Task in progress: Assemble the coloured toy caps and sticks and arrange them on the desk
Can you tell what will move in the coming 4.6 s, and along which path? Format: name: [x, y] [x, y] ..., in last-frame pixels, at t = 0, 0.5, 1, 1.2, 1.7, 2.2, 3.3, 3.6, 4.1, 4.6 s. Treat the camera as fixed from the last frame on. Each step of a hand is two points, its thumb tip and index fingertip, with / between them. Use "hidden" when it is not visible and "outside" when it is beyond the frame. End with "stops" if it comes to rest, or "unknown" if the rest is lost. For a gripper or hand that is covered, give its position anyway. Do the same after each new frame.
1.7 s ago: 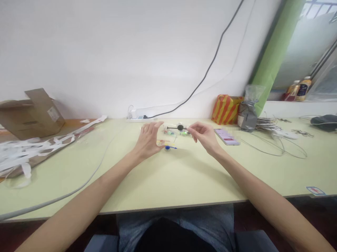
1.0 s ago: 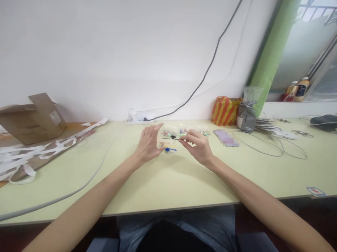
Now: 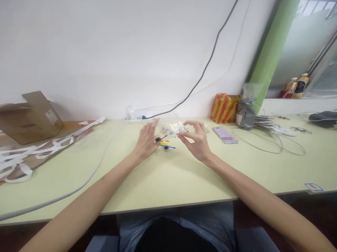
clear plastic bag: [168, 128] [164, 126] [165, 126] [164, 125] [166, 131] [169, 135] [164, 131] [164, 128] [166, 128] [173, 135]
black toy cap on stick: [158, 139] [154, 136] [156, 137] [155, 136] [161, 141] [165, 144] [155, 139] [154, 135] [155, 138] [163, 142]
blue toy cap on stick: [166, 148] [167, 147] [169, 145] [185, 129] [185, 120] [172, 134] [160, 132] [157, 131] [160, 133] [167, 136]
yellow toy cap on stick: [165, 143] [165, 143] [165, 143] [165, 143] [165, 143] [165, 143] [165, 143] [177, 134] [186, 123] [168, 131]
left hand: [159, 140]/[160, 119] [152, 137]/[153, 118] [156, 138]/[153, 117] [155, 138]/[152, 117] [161, 141]/[160, 120] [164, 144]/[166, 123] [163, 138]/[155, 119] [159, 135]/[150, 119] [161, 138]/[154, 121] [170, 147]/[169, 127]
right hand: [182, 135]/[178, 137] [176, 147]/[178, 150] [178, 141]/[178, 144] [194, 123]/[194, 125] [199, 119]/[199, 121] [184, 133]/[184, 134] [177, 149]/[170, 144] [187, 131]/[182, 130] [200, 120]/[195, 118] [182, 134]/[175, 128]

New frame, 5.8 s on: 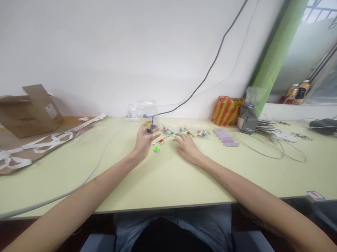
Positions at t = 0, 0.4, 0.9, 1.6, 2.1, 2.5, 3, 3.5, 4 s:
clear plastic bag: [147, 116] [157, 119] [172, 130] [174, 131] [146, 111] [157, 116] [155, 116] [170, 132] [173, 135]
black toy cap on stick: [149, 131] [157, 135] [166, 144] [156, 135] [148, 129] hidden hidden hidden hidden
blue toy cap on stick: [153, 127] [161, 129] [172, 142] [177, 142] [153, 122] [160, 128] [160, 127] [176, 143] [176, 147]
yellow toy cap on stick: [148, 125] [156, 128] [168, 138] [169, 142] [148, 123] [153, 128] [154, 128] [167, 140] [167, 143]
red toy cap on stick: [161, 141] [170, 128] [183, 109] [171, 140] [148, 120] [155, 126] [153, 125] [170, 142] [173, 144]
green toy cap on stick: [156, 149] [156, 149] [156, 149] [156, 149] [156, 149] [156, 149] [165, 147] [180, 103] [171, 126]
left hand: [156, 137]/[153, 124] [169, 139]/[160, 124] [175, 147]/[174, 134] [176, 152]/[178, 134] [158, 132]/[152, 118] [162, 136]/[157, 123] [164, 132]/[163, 126] [174, 150]/[176, 137] [175, 148]/[178, 139]
right hand: [180, 147]/[174, 141] [167, 139]/[164, 136] [192, 106]/[189, 108] [168, 109]/[168, 110] [168, 144]/[159, 139] [164, 148]/[162, 147] [172, 145]/[173, 146] [188, 100]/[188, 101] [174, 118]/[173, 121]

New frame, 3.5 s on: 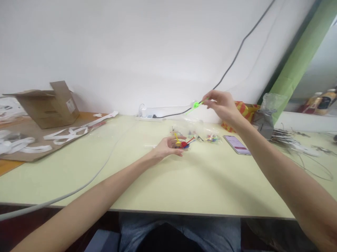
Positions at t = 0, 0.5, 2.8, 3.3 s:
clear plastic bag: [182, 134] [184, 137] [180, 144] [181, 145]
blue toy cap on stick: [187, 146] [187, 149] [185, 156] [183, 157]
red toy cap on stick: [184, 144] [186, 146] [180, 151] [182, 154]
green toy cap on stick: [196, 105] [186, 128] hidden [178, 148]
white toy cap on stick: [154, 146] [154, 146] hidden [196, 125]
left hand: [185, 153]/[187, 140] [186, 151]/[189, 141] [181, 147]/[189, 140] [184, 154]/[188, 144]
right hand: [203, 102]/[203, 103] [189, 120]/[187, 123] [178, 129]/[179, 132] [201, 122]/[202, 125]

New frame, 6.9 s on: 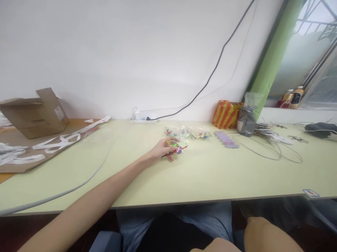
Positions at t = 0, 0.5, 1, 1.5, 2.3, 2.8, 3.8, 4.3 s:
clear plastic bag: [176, 143] [177, 143] [175, 141] [170, 140] [173, 127] [181, 134] [179, 148] [179, 147]
blue toy cap on stick: [179, 152] [179, 151] [178, 150] [175, 143] hidden hidden hidden hidden
red toy cap on stick: [177, 150] [177, 149] [176, 149] [169, 146] hidden hidden hidden hidden
green toy cap on stick: [175, 146] [175, 145] [174, 144] [167, 143] [176, 132] [181, 137] hidden hidden
left hand: [180, 148]/[180, 142] [180, 148]/[179, 142] [176, 146]/[177, 139] [169, 139]/[171, 130] [161, 125]/[163, 126] [174, 139]/[172, 129] [175, 149]/[179, 151] [178, 157]/[177, 157]

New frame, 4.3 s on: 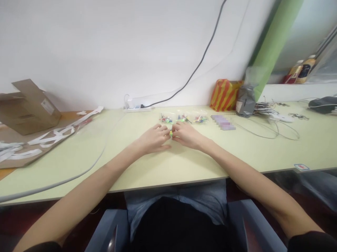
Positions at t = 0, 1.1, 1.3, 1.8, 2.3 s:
clear plastic bag: [171, 134] [154, 143] [156, 145] [153, 141] [149, 138]
black toy cap on stick: hidden [150, 151] [150, 155] [151, 149] [148, 144]
blue toy cap on stick: hidden [160, 143] [163, 146] [161, 140] [156, 137]
yellow toy cap on stick: hidden [148, 141] [149, 146] [148, 142] [142, 137]
red toy cap on stick: hidden [155, 145] [157, 147] [155, 141] [151, 139]
left hand: [170, 144]/[170, 144] [151, 124]/[152, 129] [154, 127]/[154, 131] [148, 124]/[148, 124] [145, 124]/[141, 125]
right hand: [173, 139]/[175, 141] [171, 138]/[167, 132] [169, 137]/[165, 130] [163, 146]/[163, 149] [164, 148]/[161, 134]

